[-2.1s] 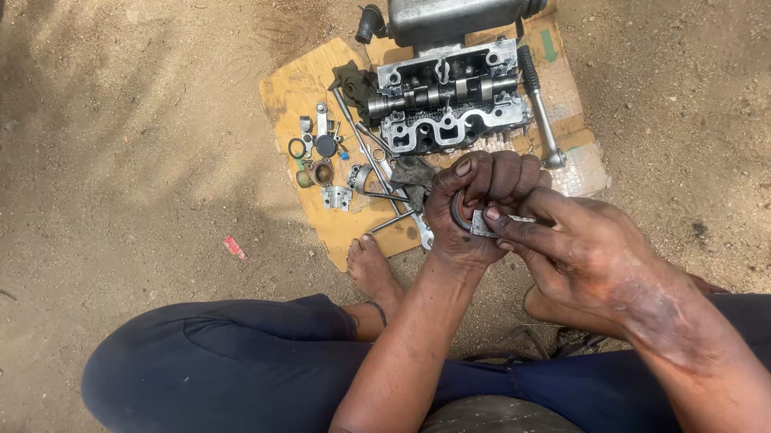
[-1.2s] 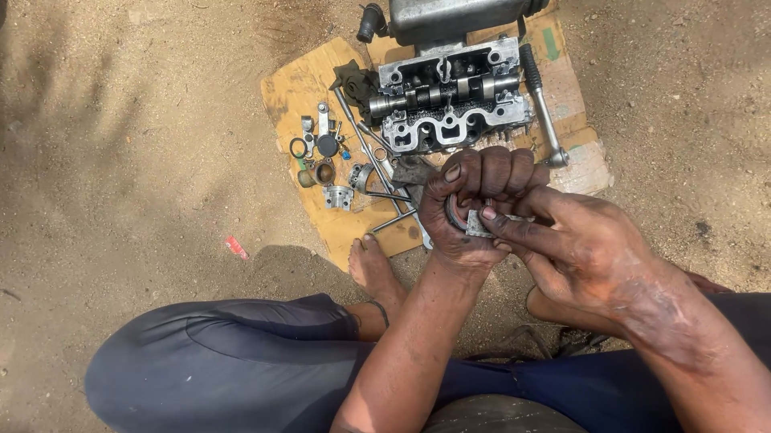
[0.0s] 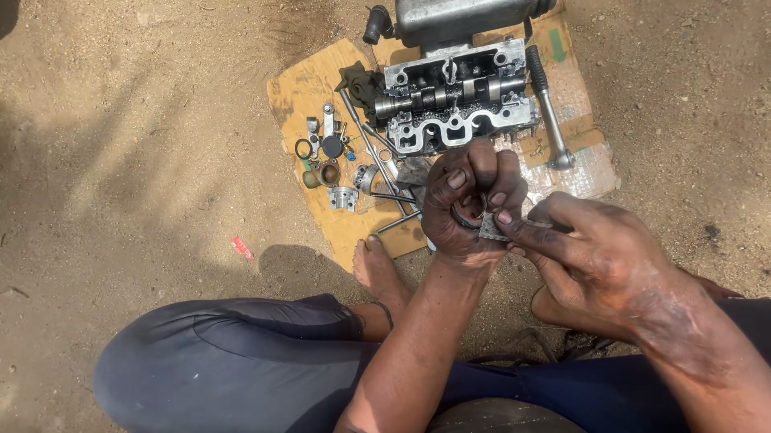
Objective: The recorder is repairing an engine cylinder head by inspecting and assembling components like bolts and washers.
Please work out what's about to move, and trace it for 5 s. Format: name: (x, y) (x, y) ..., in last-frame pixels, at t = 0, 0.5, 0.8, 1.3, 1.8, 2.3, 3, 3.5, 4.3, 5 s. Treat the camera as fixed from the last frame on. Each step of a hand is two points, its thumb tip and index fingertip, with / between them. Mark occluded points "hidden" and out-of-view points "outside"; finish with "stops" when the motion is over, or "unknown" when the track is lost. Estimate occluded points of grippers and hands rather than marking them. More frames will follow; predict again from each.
round oil seal ring: (470, 209) (477, 211) (473, 216) (470, 213) (479, 208) (486, 199) (481, 220) (477, 210) (498, 214) (485, 212)
flat metal scraper blade: (505, 229) (504, 226) (503, 232) (500, 228) (524, 214) (509, 225) (505, 231) (502, 230) (544, 269) (534, 216)
left hand: (454, 173)/(461, 207) (462, 173)/(472, 196) (454, 174)/(467, 211) (449, 172)/(463, 205) (444, 157)/(475, 211) (405, 182)/(470, 206) (406, 171)/(463, 224) (418, 167)/(472, 210) (458, 186)/(483, 214) (429, 155)/(459, 211)
right hand: (537, 254)/(501, 229) (533, 252)/(500, 225) (533, 256)/(496, 231) (536, 253)/(494, 223) (523, 239)/(512, 192) (524, 249)/(511, 223) (523, 256)/(503, 228) (520, 256)/(504, 225) (534, 246)/(518, 234) (524, 232)/(543, 206)

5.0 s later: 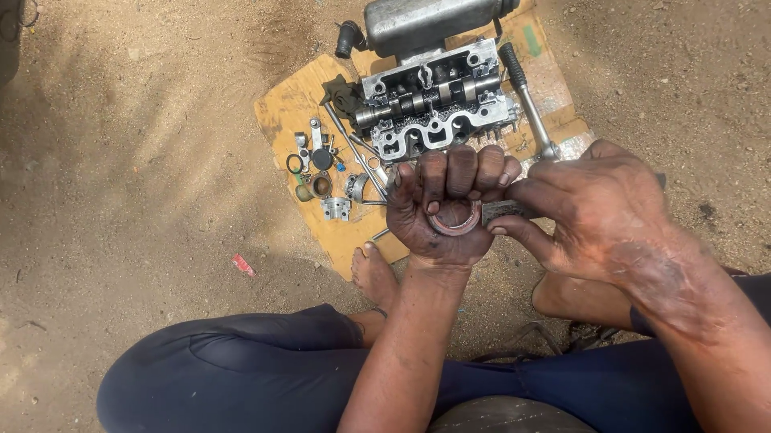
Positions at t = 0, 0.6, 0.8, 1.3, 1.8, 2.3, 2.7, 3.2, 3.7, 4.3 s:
round oil seal ring: (454, 213) (453, 204) (453, 205) (459, 206) (464, 206) (464, 206) (481, 199) (504, 191) (332, 155) (321, 162)
flat metal scraper blade: (508, 213) (504, 201) (502, 203) (505, 210) (511, 206) (508, 205) (511, 199) (600, 155) hidden hidden
left hand: (392, 164)/(431, 215) (393, 147)/(431, 202) (399, 146)/(432, 202) (435, 155)/(441, 202) (433, 159)/(440, 206) (436, 157)/(442, 203) (428, 163)/(457, 188) (515, 150)/(532, 161) (329, 142)/(328, 126) (318, 159)/(316, 155)
right hand: (500, 230)/(516, 202) (490, 225)/(509, 202) (494, 226)/(513, 206) (491, 230)/(513, 211) (488, 234)/(502, 211) (491, 230)/(507, 207) (496, 226)/(516, 212) (541, 158)/(550, 152) (491, 193)/(500, 197) (496, 204)/(502, 193)

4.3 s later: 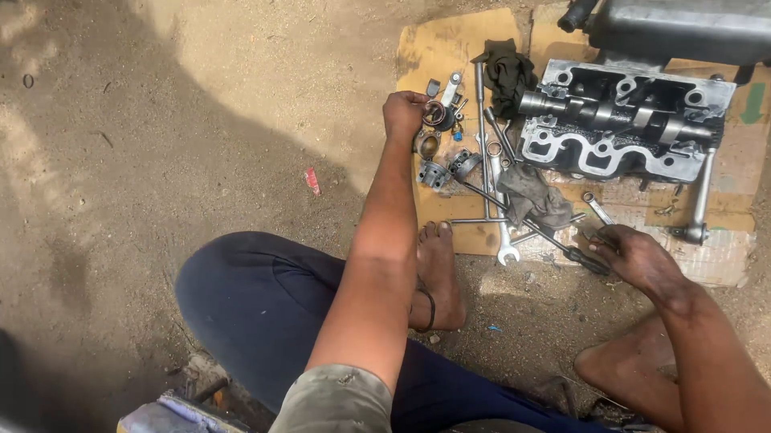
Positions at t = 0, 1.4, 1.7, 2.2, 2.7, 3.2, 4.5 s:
flat metal scraper blade: hidden hidden (574, 190) (604, 202) hidden hidden hidden
grey cloth rag: (534, 197) (570, 216) (544, 188) (470, 153) (526, 102) (495, 130) (581, 207)
left hand: (426, 106)/(425, 101) (601, 181)/(606, 158) (559, 158)/(566, 167) (467, 129)/(476, 130) (533, 102)/(526, 88) (486, 132)/(480, 117) (539, 147)/(548, 149)
right hand: (592, 249)/(599, 240) (605, 170)/(604, 166) (568, 198)/(569, 193) (591, 198)/(583, 192) (557, 233)/(555, 233) (554, 233)/(556, 229) (621, 198)/(616, 179)

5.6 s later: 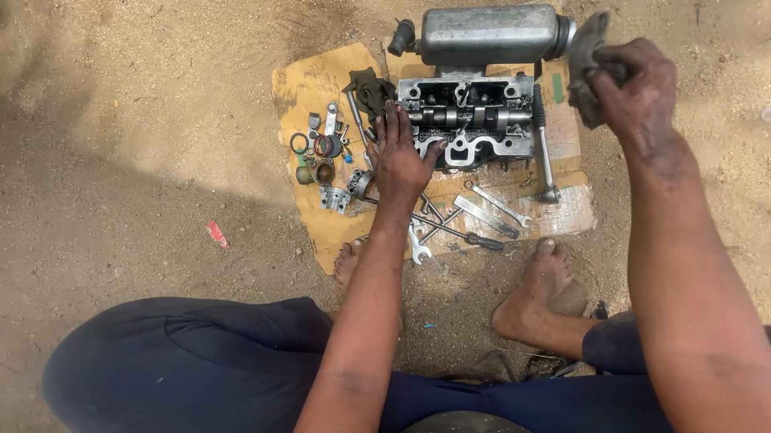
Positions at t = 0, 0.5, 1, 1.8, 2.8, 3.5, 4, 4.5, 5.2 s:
grey cloth rag: (589, 70) (545, 136) (521, 97) (532, 115) (514, 127) (591, 146) (482, 192) (497, 188) (482, 194)
aluminium camshaft bearing cap: (360, 183) (360, 183) (360, 183) (360, 183) (360, 183) (360, 183) (360, 183) (360, 183) (352, 164)
left hand: (444, 142)/(399, 106) (444, 140)/(402, 105) (444, 139)/(401, 105) (434, 141)/(400, 111) (471, 175)/(461, 178) (537, 171)/(532, 156) (458, 167)/(477, 176) (421, 161)/(417, 160) (356, 163)/(341, 149)
right hand: (591, 69)/(597, 59) (542, 150)/(543, 130) (534, 111)/(521, 100) (535, 118)/(528, 113) (513, 143)/(508, 124) (604, 128)/(586, 126) (488, 214)/(479, 195) (502, 200)/(505, 185) (511, 191)/(515, 181)

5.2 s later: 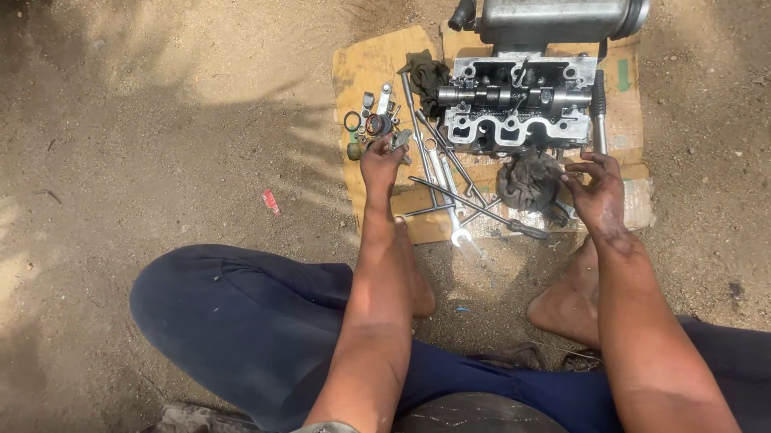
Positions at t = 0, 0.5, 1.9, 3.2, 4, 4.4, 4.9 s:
aluminium camshaft bearing cap: (399, 142) (387, 134) (425, 96) (457, 83) (455, 90) stops
left hand: (403, 147)/(391, 134) (374, 133)/(385, 120) (395, 102)/(413, 72) (453, 112)/(466, 48) (454, 117)/(463, 73) (455, 116)/(463, 64) (454, 116)/(461, 72)
right hand: (559, 181)/(565, 171) (568, 176)/(573, 170) (565, 180)/(568, 175) (564, 184)/(564, 178) (564, 185)/(565, 179) (581, 143)/(603, 118) (545, 137)/(576, 102)

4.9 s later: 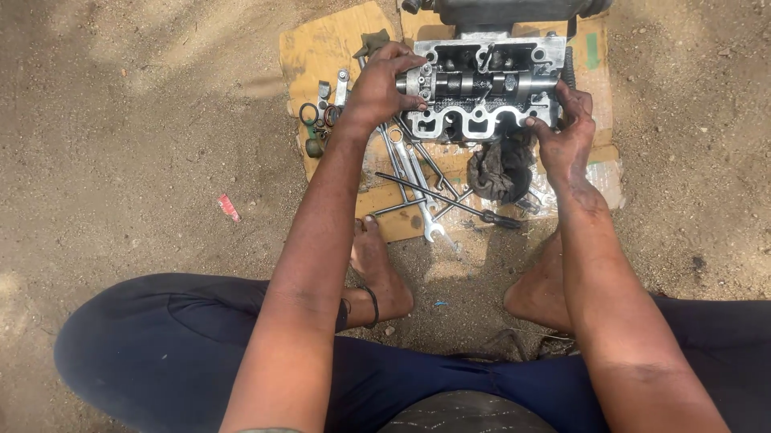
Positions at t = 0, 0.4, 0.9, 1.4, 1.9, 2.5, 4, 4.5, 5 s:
left hand: (426, 109)/(430, 59) (425, 114)/(427, 62) (304, 85)/(296, 80) (349, 113)/(346, 103) (351, 106)/(347, 88) (356, 108)/(359, 88) unknown
right hand: (524, 123)/(555, 83) (531, 125)/(554, 86) (612, 110)/(591, 118) (603, 139)/(591, 144) (596, 145)/(584, 147) (592, 148)/(580, 149) unknown

